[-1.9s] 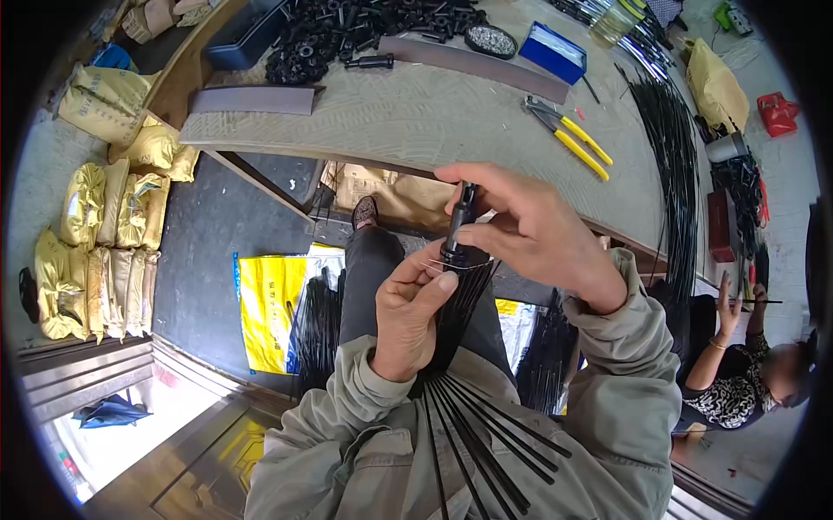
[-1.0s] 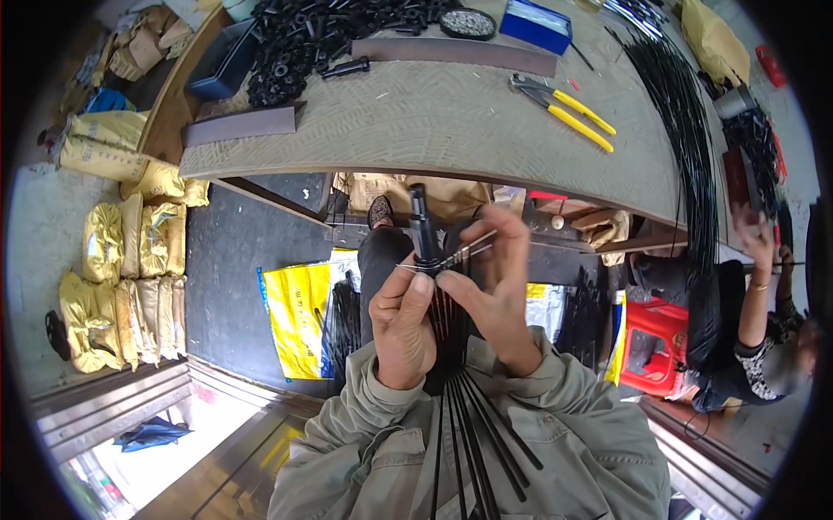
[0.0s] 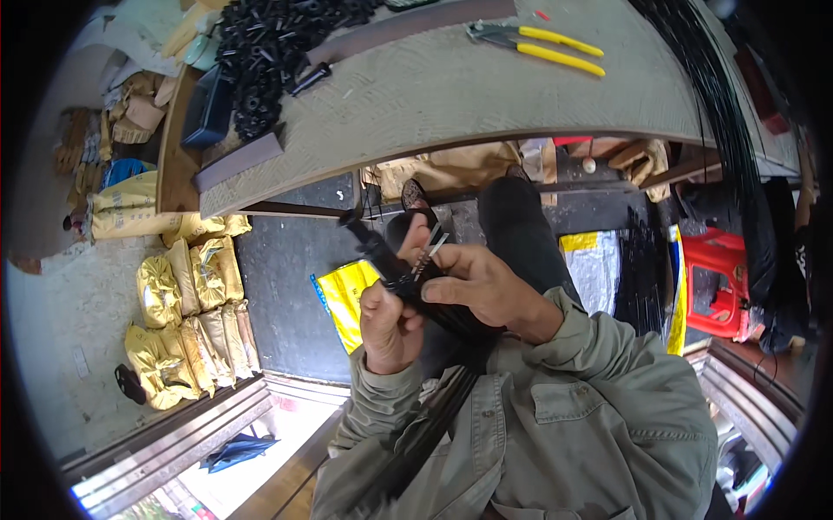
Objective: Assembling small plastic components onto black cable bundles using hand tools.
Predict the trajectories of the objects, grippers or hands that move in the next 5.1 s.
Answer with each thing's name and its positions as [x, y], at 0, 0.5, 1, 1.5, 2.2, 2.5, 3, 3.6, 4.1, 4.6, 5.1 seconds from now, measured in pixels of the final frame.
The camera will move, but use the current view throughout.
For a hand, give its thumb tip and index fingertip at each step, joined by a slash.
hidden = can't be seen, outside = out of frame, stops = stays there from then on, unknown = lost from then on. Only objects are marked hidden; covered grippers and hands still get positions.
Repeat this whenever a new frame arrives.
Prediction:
bundle of black umbrella ribs: [469, 344] [352, 311] [335, 328] [345, 331] [333, 333] [331, 339] [331, 336] [334, 359] [364, 370] [425, 303] [419, 341]
black plastic tubular runner: [372, 247] [358, 275] [326, 293] [323, 293] [316, 305] [317, 315] [322, 314] [328, 347] [357, 360] [436, 288] [427, 330]
yellow-handled cutting pliers: [531, 43] [531, 43] [531, 43] [531, 43] [531, 43] [531, 43] [531, 43] [531, 43] [531, 43] [533, 40] [538, 247]
left hand: [368, 290]/[399, 239] [378, 305]/[353, 273] [349, 320]/[334, 297] [351, 325]/[331, 292] [339, 329]/[329, 299] [337, 342]/[351, 301] [331, 344]/[350, 302] [334, 371]/[362, 326] [412, 350]/[388, 333] [468, 294]/[454, 287] [452, 315]/[433, 322]
right hand: [423, 289]/[412, 290] [402, 299]/[409, 280] [384, 316]/[389, 301] [380, 319]/[382, 305] [373, 319]/[380, 305] [375, 327]/[376, 313] [378, 328]/[378, 312] [380, 349]/[385, 312] [400, 350]/[369, 295] [551, 57]/[562, 36] [538, 280]/[524, 251]

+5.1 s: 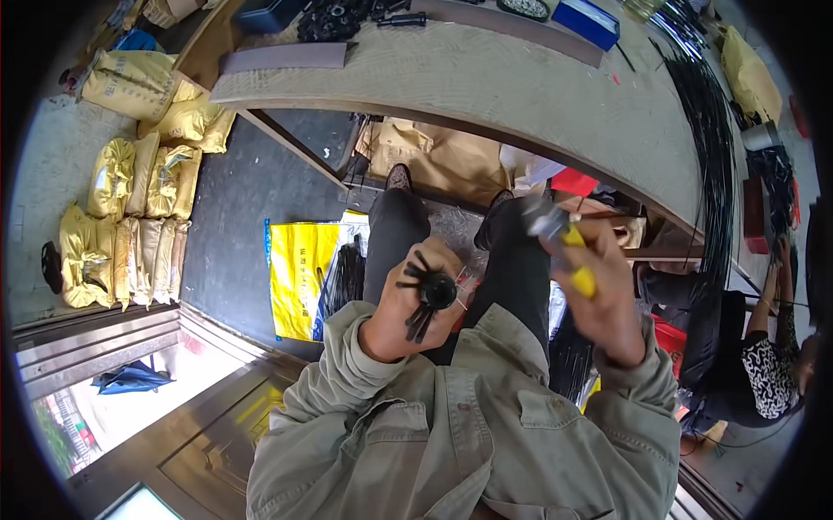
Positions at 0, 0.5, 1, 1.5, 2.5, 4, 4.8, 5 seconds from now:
bundle of black umbrella ribs: [424, 299] [417, 317] [401, 325] [408, 306] [407, 355] [379, 308] [357, 314] [350, 312]
black plastic tubular runner: [437, 290] [432, 305] [418, 317] [426, 304] [433, 336] [396, 295] [378, 301] [363, 304]
yellow-handled cutting pliers: [566, 247] [535, 306] [531, 302] [569, 258] [522, 336] [504, 264] [489, 228] [477, 219]
left hand: [465, 283]/[453, 281] [457, 295]/[442, 282] [463, 300]/[448, 291] [469, 288]/[453, 277] [464, 369]/[489, 310] [456, 352]/[432, 223] [430, 295]/[408, 225] [422, 300]/[404, 219]
right hand: [554, 277]/[556, 245] [573, 304]/[564, 260] [566, 301]/[561, 265] [558, 226]/[550, 203] [535, 363]/[518, 319] [472, 318]/[467, 296] [451, 287]/[461, 264] [461, 282]/[457, 268]

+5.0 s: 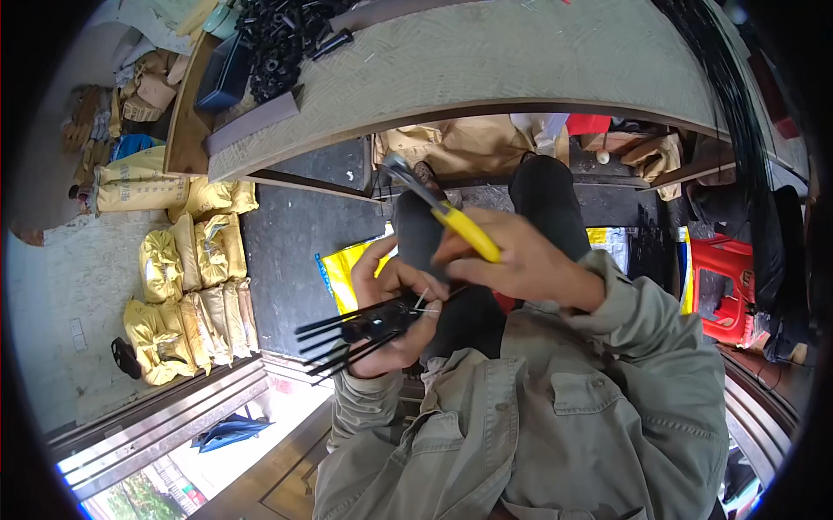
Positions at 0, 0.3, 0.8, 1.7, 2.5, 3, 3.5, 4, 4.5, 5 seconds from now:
bundle of black umbrella ribs: [364, 334] [351, 324] [354, 322] [352, 326] [373, 264] [335, 254] [337, 271] [334, 278] [362, 250] [364, 239]
black plastic tubular runner: [375, 324] [363, 311] [365, 307] [374, 312] [404, 248] [360, 232] [360, 252] [350, 258] [372, 233] [380, 221]
yellow-handled cutting pliers: [445, 214] [505, 217] [489, 255] [495, 280] [515, 285] [469, 272] [485, 263] [475, 271] outside outside
left hand: [435, 303]/[387, 235] [420, 292]/[376, 230] [429, 294]/[377, 226] [449, 331]/[433, 263] [355, 277]/[446, 233] [333, 268]/[411, 245] [335, 280]/[403, 248] [336, 283]/[408, 244] [366, 238]/[395, 222] [376, 229]/[405, 218]
right hand: [464, 276]/[457, 263] [513, 216]/[472, 197] [482, 268]/[480, 242] [532, 290]/[519, 256] [553, 307]/[558, 335] [480, 302]/[484, 298] [513, 287]/[504, 261] [491, 290]/[476, 263] outside outside

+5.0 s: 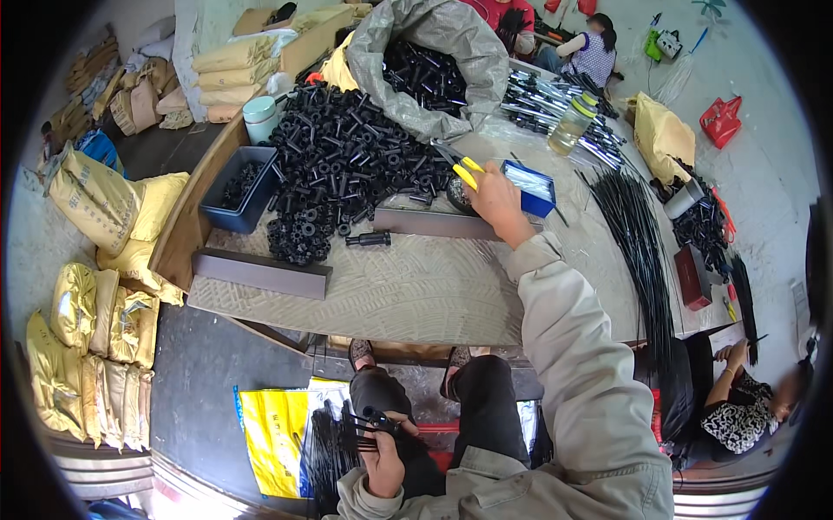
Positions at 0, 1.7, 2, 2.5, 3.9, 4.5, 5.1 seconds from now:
bundle of black umbrella ribs: [364, 433] [384, 466] [413, 508] hidden [375, 507] [370, 506] [396, 519]
black plastic tubular runner: [380, 420] [416, 451] [443, 484] hidden [400, 489] [387, 492] [419, 503]
yellow-handled cutting pliers: [462, 165] [516, 363] [521, 433] [523, 461] [481, 460] [470, 464] [502, 476]
left hand: [379, 428]/[401, 420] [395, 457]/[433, 442] [428, 509]/[454, 471] unknown
right hand: [467, 190]/[473, 182] [483, 405]/[475, 401] [474, 482]/[470, 474] [470, 502]/[473, 492] [508, 441]/[498, 423] [496, 453]/[488, 445] [540, 476]/[516, 468]

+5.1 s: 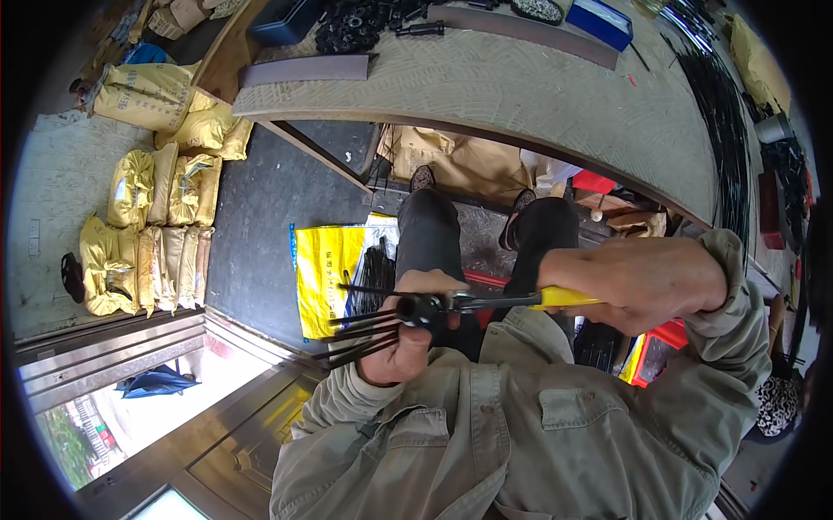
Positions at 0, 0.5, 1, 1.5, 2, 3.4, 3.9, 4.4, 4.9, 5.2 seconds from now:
bundle of black umbrella ribs: [384, 325] [454, 279] [506, 247] [509, 241] [527, 228] [459, 203] [449, 213] [437, 210] [511, 145] [575, 164]
black plastic tubular runner: [419, 309] [381, 245] [356, 200] hidden hidden hidden hidden hidden hidden hidden
yellow-handled cutting pliers: [534, 299] [598, 99] [610, 92] stops
small black plastic notched cap: hidden hidden hidden hidden hidden hidden hidden outside [535, 109] [601, 140]
left hand: [414, 343]/[460, 291] [486, 288]/[454, 255] [318, 194]/[364, 177] [520, 240]/[516, 194] [526, 230]/[528, 192] [483, 222]/[492, 192] [479, 227]/[487, 198] [476, 222]/[480, 189] [545, 157]/[527, 123] [604, 177]/[591, 154]
right hand: [582, 320]/[554, 294] [607, 124]/[611, 100] [643, 302]/[626, 232] [469, 259]/[468, 240] [521, 228]/[530, 198] [431, 15]/[435, 9] [429, 23]/[420, 12] outside [552, 109]/[546, 96] [615, 143]/[613, 129]

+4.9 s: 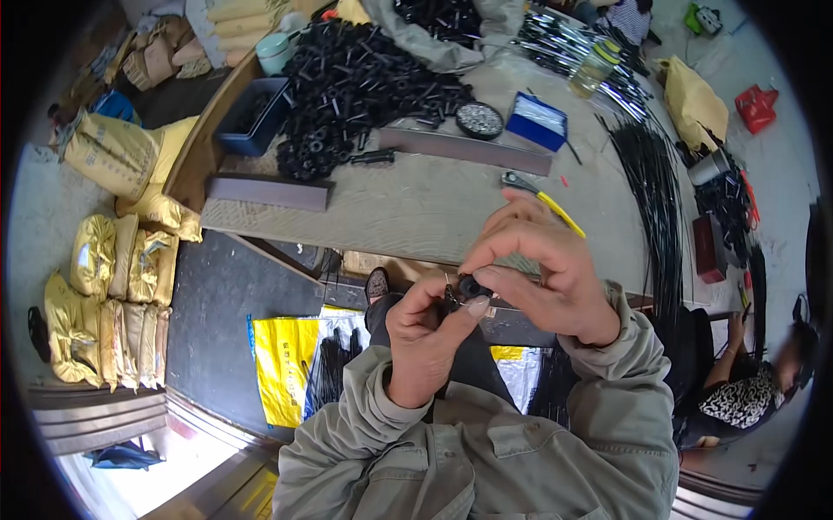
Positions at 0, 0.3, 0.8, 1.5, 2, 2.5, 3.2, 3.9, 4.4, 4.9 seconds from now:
bundle of black umbrella ribs: [453, 302] [504, 307] [508, 300] [502, 300] [498, 299] [490, 328] [435, 363] [414, 396] [417, 357] [395, 386]
small black plastic notched cap: [471, 285] [523, 292] [529, 282] [530, 275] [521, 284] [504, 280] [436, 350] [415, 399] [413, 348] [377, 393]
left hand: [480, 308]/[465, 282] [527, 311]/[517, 297] [533, 306]/[522, 289] [528, 302]/[518, 283] [511, 317]/[502, 287] [498, 305]/[487, 272] [430, 367]/[425, 340] [405, 409]/[412, 383] [403, 359]/[398, 330] [389, 401]/[378, 360]
right hand: [484, 282]/[479, 273] [535, 291]/[534, 281] [541, 290]/[546, 282] [535, 297]/[538, 274] [520, 288]/[528, 280] [500, 301]/[512, 274] [434, 374]/[456, 350] [432, 402]/[429, 376] [420, 365]/[430, 340] [413, 376]/[412, 361]

